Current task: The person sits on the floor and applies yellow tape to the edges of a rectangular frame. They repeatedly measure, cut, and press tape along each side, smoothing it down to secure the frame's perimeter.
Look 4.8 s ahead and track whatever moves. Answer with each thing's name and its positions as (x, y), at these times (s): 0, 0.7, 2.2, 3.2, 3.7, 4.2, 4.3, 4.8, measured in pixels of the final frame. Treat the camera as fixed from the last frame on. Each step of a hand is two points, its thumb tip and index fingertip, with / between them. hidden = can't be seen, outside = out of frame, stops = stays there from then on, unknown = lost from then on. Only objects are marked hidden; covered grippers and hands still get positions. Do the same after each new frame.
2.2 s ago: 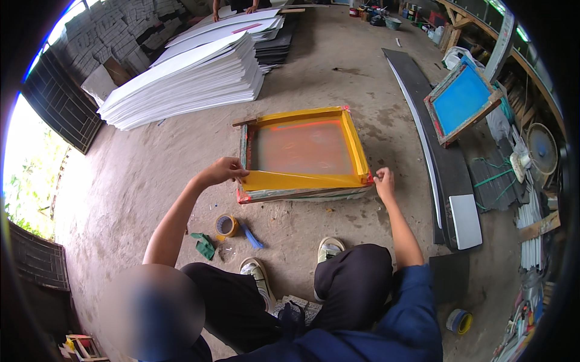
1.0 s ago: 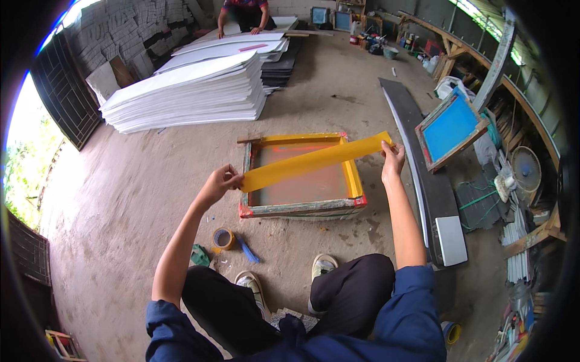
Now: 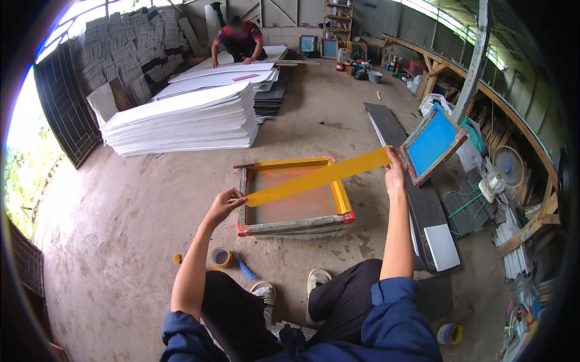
long strip of yellow tape: (319, 177) (302, 176) (287, 208) (290, 222) stops
left hand: (246, 198)/(241, 200) (230, 190)/(226, 185) (232, 213)/(229, 214) (244, 228)/(241, 226) (243, 229)/(243, 225) (240, 230)/(244, 226) stops
right hand: (388, 150)/(389, 147) (374, 152)/(373, 150) (353, 197)/(354, 196) (345, 216)/(347, 214) stops

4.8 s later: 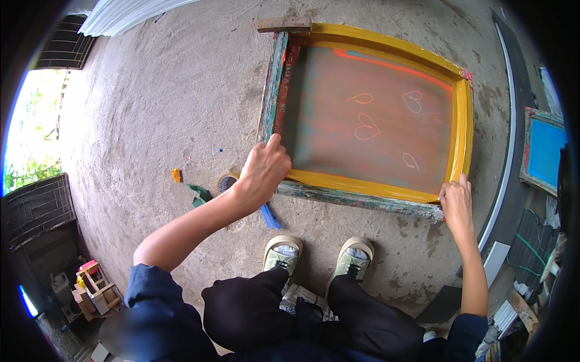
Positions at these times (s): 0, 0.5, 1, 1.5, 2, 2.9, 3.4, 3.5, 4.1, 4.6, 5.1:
long strip of yellow tape: (364, 187) (364, 187) (364, 187) (368, 187) (364, 186) (372, 194) (362, 187) (362, 188) (383, 193) (352, 183) (340, 181)
left hand: (266, 173)/(275, 166) (266, 171)/(274, 165) (267, 170)/(275, 165) (268, 169)/(271, 163) (308, 160)/(337, 155) (416, 202)/(434, 205) (430, 209)/(433, 207) (430, 210)/(436, 209) (422, 185)/(445, 187) (263, 135)/(251, 107) (273, 134)/(261, 108)
right hand: (446, 196)/(446, 197) (446, 195)/(446, 196) (445, 195)/(445, 196) (445, 195)/(447, 185) (459, 184)/(467, 166) (456, 183)/(470, 164) (457, 181)/(469, 162) (458, 181)/(470, 163) (459, 181)/(476, 167) (411, 196)/(427, 170) (335, 183)/(347, 150)

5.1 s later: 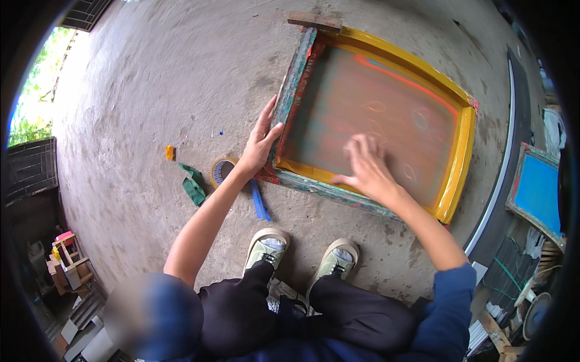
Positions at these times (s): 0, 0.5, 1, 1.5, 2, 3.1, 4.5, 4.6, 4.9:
long strip of yellow tape: (343, 182) (329, 180) (373, 193) (327, 178) (351, 187) (387, 198) (380, 200) (381, 201) (374, 218)
left hand: (285, 123)/(277, 96) (292, 125)/(283, 96) (292, 126)/(282, 97) (292, 125)/(284, 97) (293, 126)/(283, 97) (356, 188)/(379, 197) (414, 210)/(433, 209) (415, 209)/(435, 207) (347, 137)/(371, 116)
right hand: (335, 183)/(353, 152) (314, 170)/(327, 142) (298, 162)/(307, 136) (325, 168)/(330, 168) (281, 171)/(288, 172) (456, 213)/(461, 201) (448, 213)/(453, 199) (448, 213)/(453, 199) (449, 200)/(458, 192)

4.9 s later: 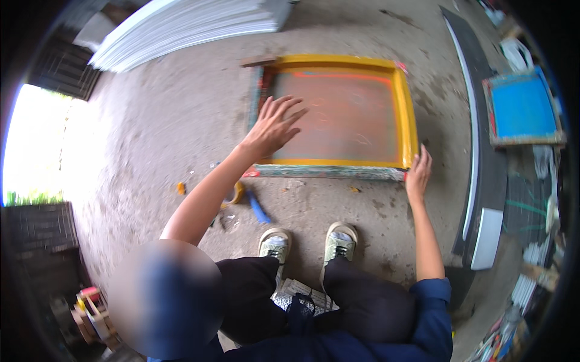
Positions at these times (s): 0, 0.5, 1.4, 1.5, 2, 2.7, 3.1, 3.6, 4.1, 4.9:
roll of yellow tape: (235, 193) (235, 191) (252, 205) (284, 223) (344, 201) (197, 185) (254, 193) (222, 187) (233, 184) (201, 190)
small torn scrap of yellow tape: hidden hidden hidden hidden hidden (451, 191) (381, 200) (267, 186) (251, 177) (227, 203)
left hand: (298, 131)/(307, 109) (246, 202)/(240, 190) (240, 229)/(242, 220) (260, 240)/(266, 231) (327, 227)/(327, 201) (200, 177)/(192, 179) (232, 168)/(249, 176) (196, 175)/(216, 175) (245, 191)/(237, 185) (214, 209)/(212, 210)
right hand: (417, 155)/(423, 145) (275, 155)/(270, 146) (304, 208)/(296, 184) (337, 235)/(337, 214) (384, 176)/(385, 171) (451, 187)/(450, 182) (395, 187)/(392, 179) (268, 194)/(278, 171) (245, 189)/(250, 170) (216, 191)/(218, 192)

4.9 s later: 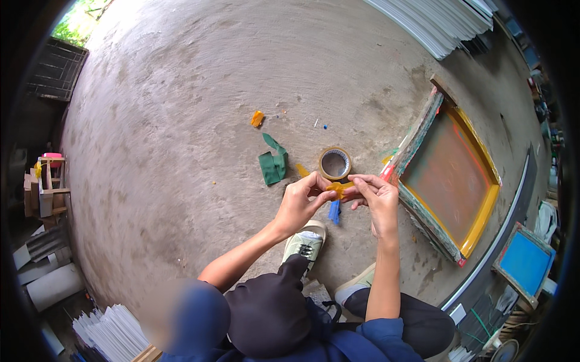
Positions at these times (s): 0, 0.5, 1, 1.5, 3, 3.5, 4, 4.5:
roll of yellow tape: (335, 164) (335, 164) (335, 164) (335, 164) (381, 169) (495, 315) (503, 331) (501, 313)
small torn scrap of yellow tape: (338, 189) (315, 157) (315, 167) (286, 153) (230, 244) stops
left hand: (334, 193)/(327, 191) (305, 154)/(300, 155) (314, 163)/(313, 161) (285, 155)/(283, 151) (346, 161)/(348, 161) (480, 273)/(493, 254) (478, 311)/(489, 288) (465, 302)/(478, 276)
right hand: (357, 179)/(350, 178) (347, 169)/(340, 162) (318, 168)/(326, 159) (346, 203)/(350, 196) (396, 204)/(421, 177) (478, 312)/(516, 286) (496, 319)/(521, 312) (499, 301)/(507, 286)

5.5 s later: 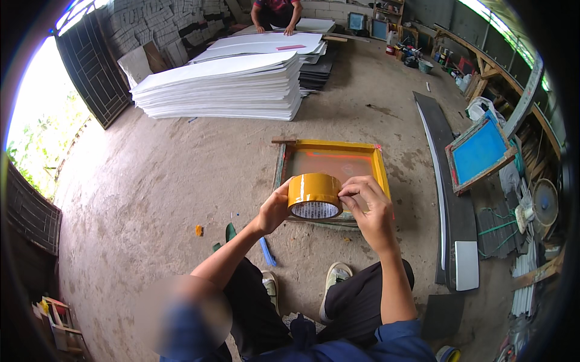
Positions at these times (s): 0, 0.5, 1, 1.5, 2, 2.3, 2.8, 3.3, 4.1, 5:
roll of yellow tape: (314, 196) (311, 192) (328, 202) (303, 195) (279, 184) (270, 181) (268, 198) (254, 224) (257, 231) (257, 231)
left hand: (287, 199)/(308, 180) (307, 199)/(302, 188) (324, 222)/(320, 197) (313, 206)/(305, 193) (287, 191)/(278, 182) (277, 186)/(271, 182) (271, 196)/(266, 195) (262, 220)/(251, 223) (264, 225)/(253, 230) (256, 231)/(254, 226)
right hand: (344, 196)/(347, 193) (358, 189)/(357, 190) (361, 183)/(376, 181) (354, 174)/(370, 164) (308, 181)/(314, 177) (302, 177)/(308, 176) (312, 179)/(316, 178) (298, 205)/(302, 206) (285, 215)/(304, 202) (269, 260)/(269, 248)

